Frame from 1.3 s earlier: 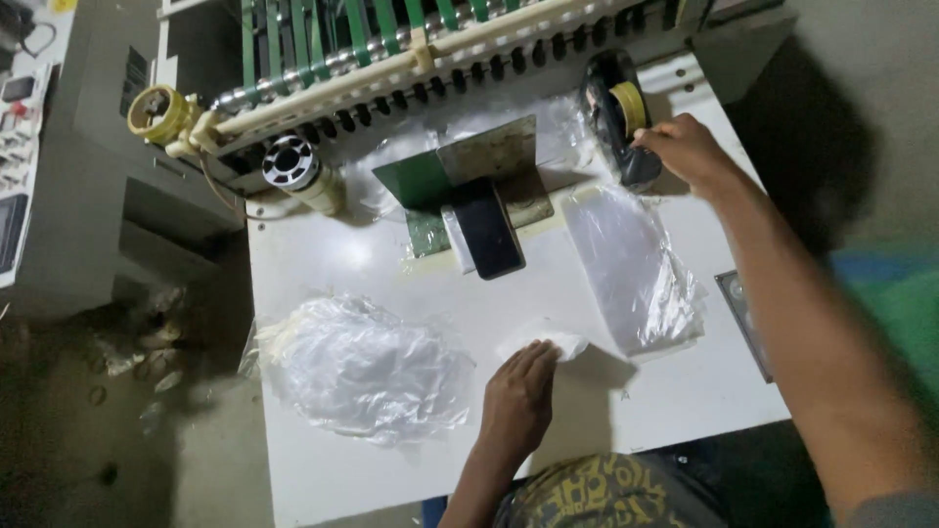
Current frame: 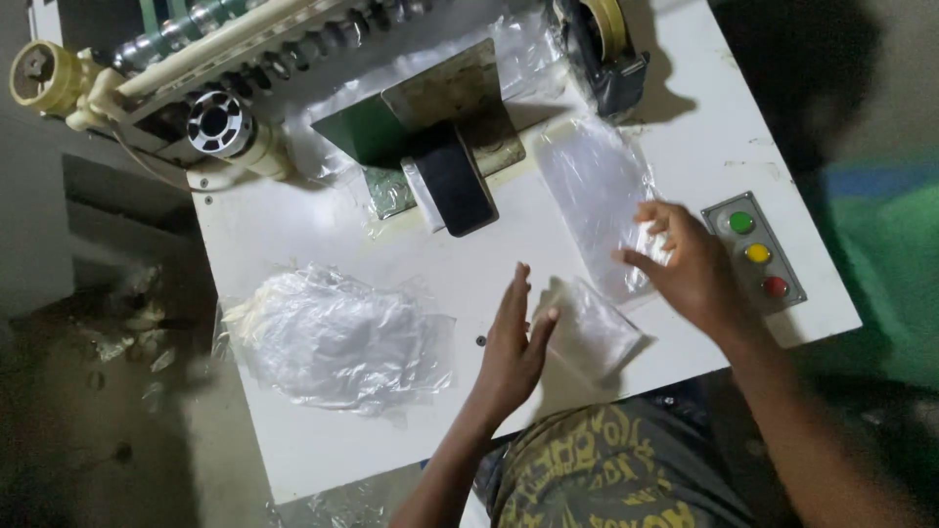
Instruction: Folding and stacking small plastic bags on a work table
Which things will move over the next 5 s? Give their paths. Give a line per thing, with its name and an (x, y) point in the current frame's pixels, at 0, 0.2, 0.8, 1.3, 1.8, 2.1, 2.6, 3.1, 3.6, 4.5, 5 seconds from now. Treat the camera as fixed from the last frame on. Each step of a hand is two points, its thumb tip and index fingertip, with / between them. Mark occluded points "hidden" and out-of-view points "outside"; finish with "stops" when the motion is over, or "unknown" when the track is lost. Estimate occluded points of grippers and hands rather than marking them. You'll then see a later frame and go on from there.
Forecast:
flat stack of clear plastic bags: (602, 205) (608, 211) (587, 191) (568, 424) (536, 405) (524, 393) (483, 349) (541, 321) (502, 355) (476, 299) (520, 323)
single clear plastic wrapper bag: hidden hidden hidden hidden hidden hidden hidden (409, 337) (489, 391) (502, 291) (541, 322)
left hand: (558, 306)/(530, 264) (553, 236)/(539, 222) (595, 227)/(538, 208) (538, 436)/(557, 421) (516, 440)/(532, 441) (515, 391)/(517, 388) (472, 354)/(465, 333) (390, 339)/(388, 340) (483, 373)/(493, 359) (541, 346)/(552, 324) (535, 334)/(505, 291)
right hand: (620, 257)/(644, 216) (619, 202)/(656, 169) (606, 192)/(627, 189) (612, 457)/(578, 435) (572, 438)/(539, 423) (575, 374)/(551, 385) (534, 364)/(527, 334) (575, 331)/(548, 309) (531, 367)/(514, 346) (556, 310)/(545, 308) (552, 304)/(537, 311)

